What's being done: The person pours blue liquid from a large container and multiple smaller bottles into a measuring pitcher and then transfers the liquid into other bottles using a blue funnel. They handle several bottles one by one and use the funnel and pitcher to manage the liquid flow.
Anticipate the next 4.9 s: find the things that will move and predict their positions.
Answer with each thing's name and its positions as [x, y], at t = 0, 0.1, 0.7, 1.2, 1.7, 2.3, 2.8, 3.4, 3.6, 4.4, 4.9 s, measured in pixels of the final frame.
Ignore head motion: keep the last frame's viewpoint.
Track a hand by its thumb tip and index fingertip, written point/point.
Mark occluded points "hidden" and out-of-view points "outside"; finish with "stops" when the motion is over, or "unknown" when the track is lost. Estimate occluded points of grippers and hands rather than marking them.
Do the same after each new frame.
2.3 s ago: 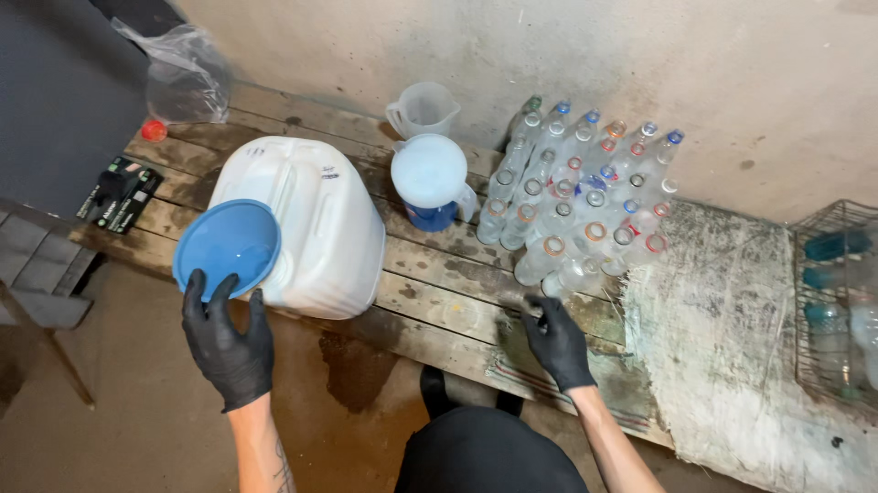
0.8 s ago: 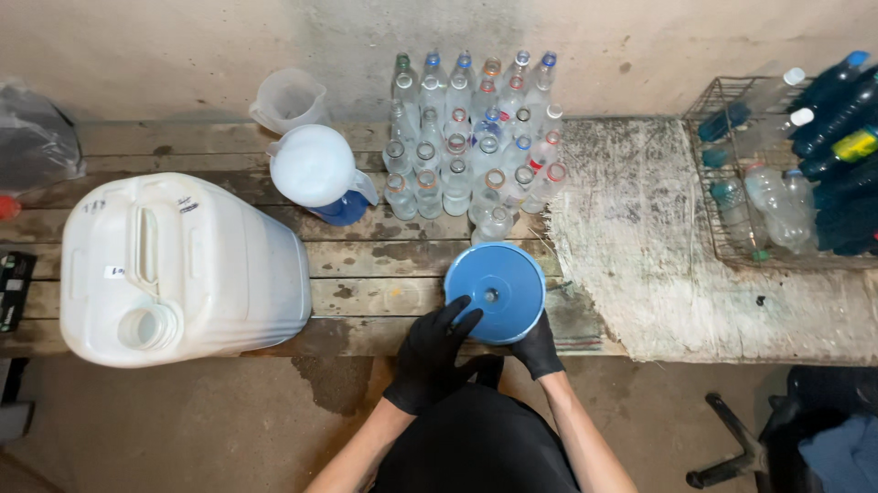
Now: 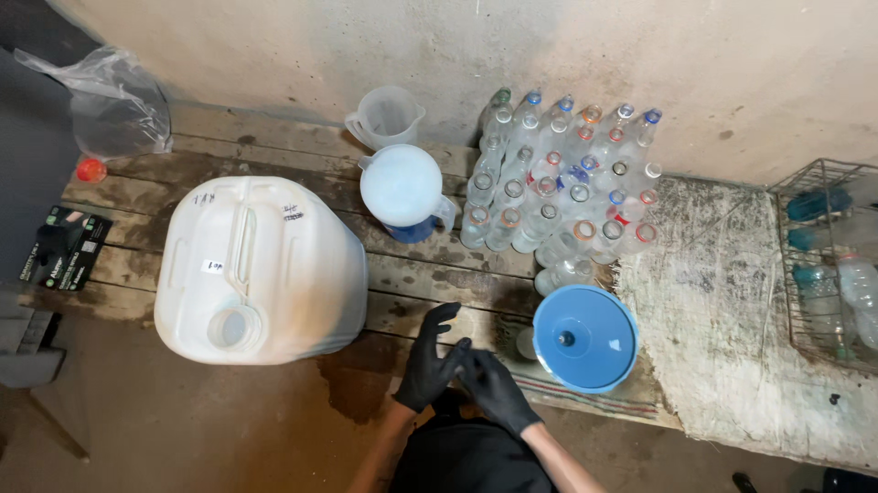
measuring pitcher of foamy blue liquid: [403, 192] [403, 192] [396, 190] [399, 199] [430, 250] [431, 381] [536, 432] [639, 393] [643, 388] [632, 383] [644, 399]
left hand: [462, 336]/[457, 308] [456, 337]/[451, 309] [374, 368]/[382, 367] [373, 379]/[382, 381] [367, 387]/[375, 396] [375, 363]/[381, 350] [473, 421]/[504, 398] [641, 389]/[646, 369] [648, 379]/[653, 365] [517, 381]/[504, 370] [580, 380]/[535, 328]
right hand: [465, 371]/[465, 362] [441, 327]/[442, 295] [416, 213]/[445, 201] [417, 223]/[423, 223] [455, 277]/[461, 272] [475, 392]/[490, 371] [569, 441]/[579, 415] [651, 414]/[659, 391] [659, 410]/[667, 386] [735, 409]/[698, 392] [751, 403]/[720, 425]

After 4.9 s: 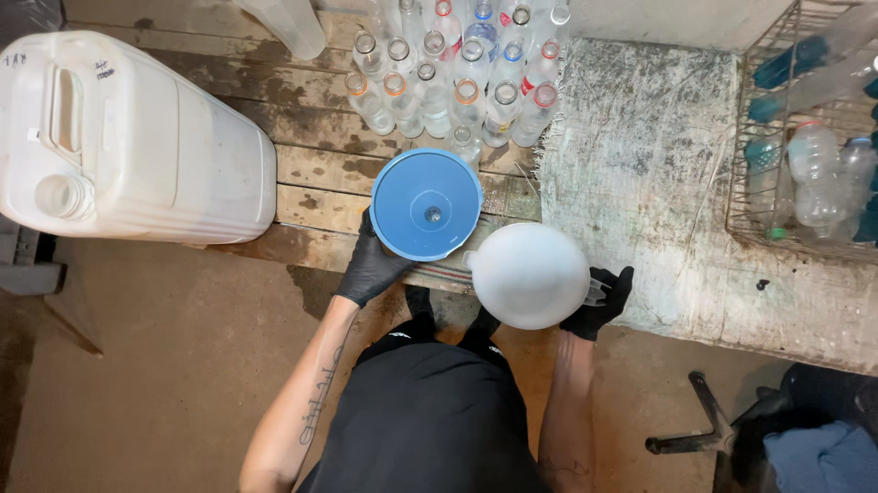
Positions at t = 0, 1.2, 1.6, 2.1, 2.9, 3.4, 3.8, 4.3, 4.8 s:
measuring pitcher of foamy blue liquid: [530, 275] [549, 246] [558, 242] [556, 245] [563, 246] [560, 247] [561, 246] [558, 244] [564, 240]
left hand: [431, 245]/[394, 196] [452, 221]/[447, 214] [443, 220]/[452, 216] [441, 226]/[431, 224] [444, 222]/[440, 202] [440, 223]/[435, 194] [448, 225]/[438, 195] [438, 220]/[433, 196] [431, 222]/[430, 199]
right hand: [635, 274]/[599, 297] [679, 246]/[636, 268] [687, 253]/[661, 247] [699, 254]/[658, 257] [706, 253]/[662, 263] [704, 251]/[662, 263] [701, 248]/[663, 258] [699, 243]/[664, 252] [690, 240]/[669, 248]

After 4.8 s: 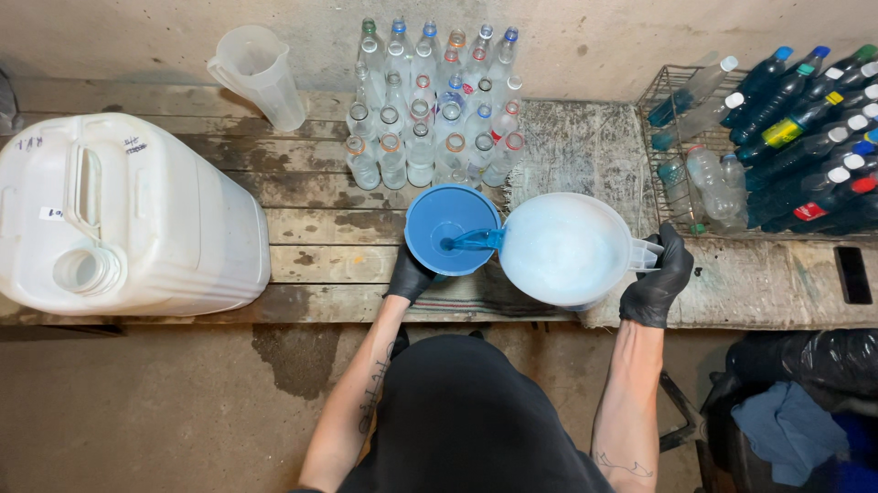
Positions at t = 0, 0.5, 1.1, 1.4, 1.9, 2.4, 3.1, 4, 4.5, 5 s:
blue funnel: [453, 230] [453, 230] [453, 230] [453, 230] [453, 230] [453, 230] [453, 230] [455, 221] [632, 263] [700, 296]
measuring pitcher of foamy blue liquid: [565, 249] [565, 248] [565, 250] [565, 248] [564, 249] [562, 251] [548, 276] stops
clear plastic bottle with orange neck ring: hidden hidden hidden hidden hidden hidden hidden hidden [498, 213] [640, 123]
left hand: [445, 253]/[440, 233] [447, 253]/[440, 233] [446, 253]/[442, 236] [447, 254]/[443, 236] [447, 255]/[439, 236] [448, 249]/[444, 232] [426, 245]/[429, 230] [434, 263]/[435, 260] [513, 215]/[515, 184] [667, 111]/[654, 103]
right hand: [665, 230]/[650, 240] [663, 230]/[648, 234] [663, 230]/[647, 236] [665, 228]/[649, 237] [662, 228]/[647, 235] [658, 229]/[646, 239] [637, 260]/[617, 286] [514, 236]/[518, 229] [646, 302]/[637, 296] [717, 326]/[701, 319]

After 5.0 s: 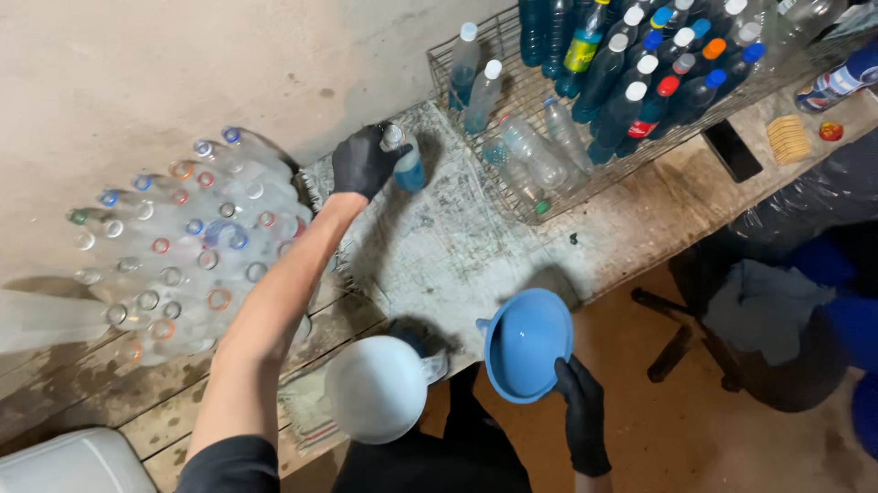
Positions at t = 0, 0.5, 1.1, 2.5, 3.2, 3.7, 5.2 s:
blue funnel: [527, 344] [544, 351] [535, 314] [256, 405] [229, 439] stops
measuring pitcher of foamy blue liquid: [377, 389] [377, 389] [377, 389] [377, 389] [418, 357] [409, 349] [380, 306]
clear plastic bottle with orange neck ring: [405, 159] [417, 78] [409, 82] stops
left hand: [408, 148]/[395, 142] [419, 56]/[407, 45] [408, 152]/[407, 147] [260, 408]/[248, 399] [270, 433]/[273, 430] [255, 433]/[257, 429] [207, 448]/[191, 457]
right hand: [561, 363]/[555, 347] [555, 393]/[569, 364] [560, 331]/[555, 329] [308, 421]/[305, 398] [464, 340]/[441, 345] [443, 327]/[447, 327] [409, 275]/[412, 255]

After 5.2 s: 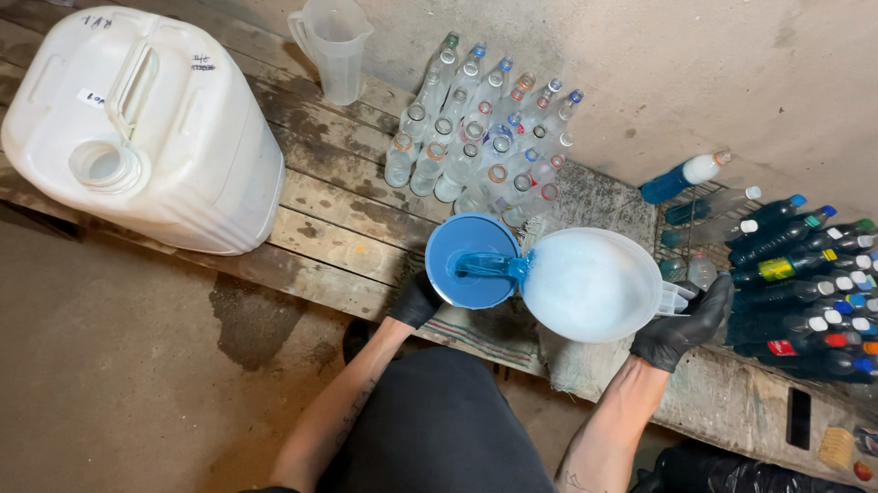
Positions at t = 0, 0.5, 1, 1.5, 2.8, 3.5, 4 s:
left hand: [426, 250]/[419, 244] [426, 250]/[421, 245] [427, 251]/[425, 248] [432, 254]/[433, 250] [442, 262]/[448, 260] [449, 263]/[455, 262] [452, 267]/[458, 265]
right hand: [724, 288]/[722, 279] [734, 286]/[705, 284] [723, 301]/[736, 287] [728, 291]/[737, 281] stops

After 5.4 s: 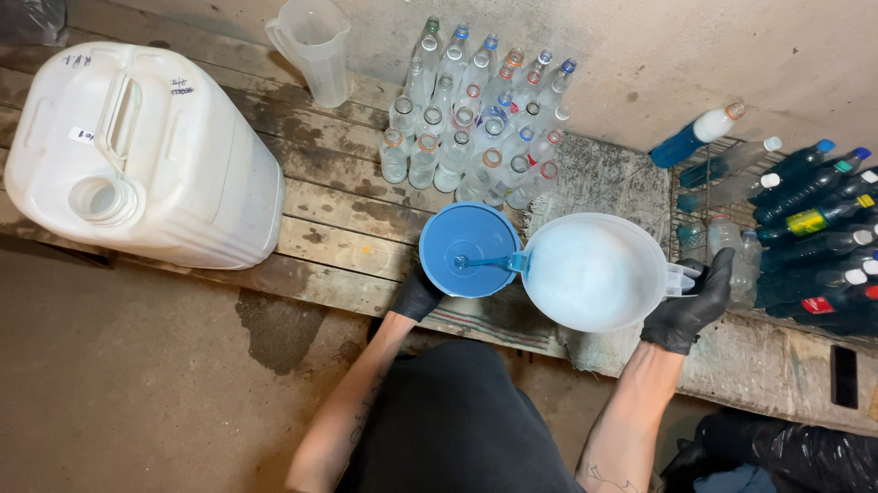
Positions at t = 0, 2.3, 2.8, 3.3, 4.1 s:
blue funnel: [469, 249] hidden hidden [608, 334] [506, 244]
measuring pitcher of foamy blue liquid: [594, 271] [561, 310] stops
clear plastic bottle: hidden [675, 147] [678, 125] [671, 130] [671, 130]
clear plastic bottle with pale orange neck ring: [394, 157] [394, 157] [394, 157] [394, 157] [427, 241]

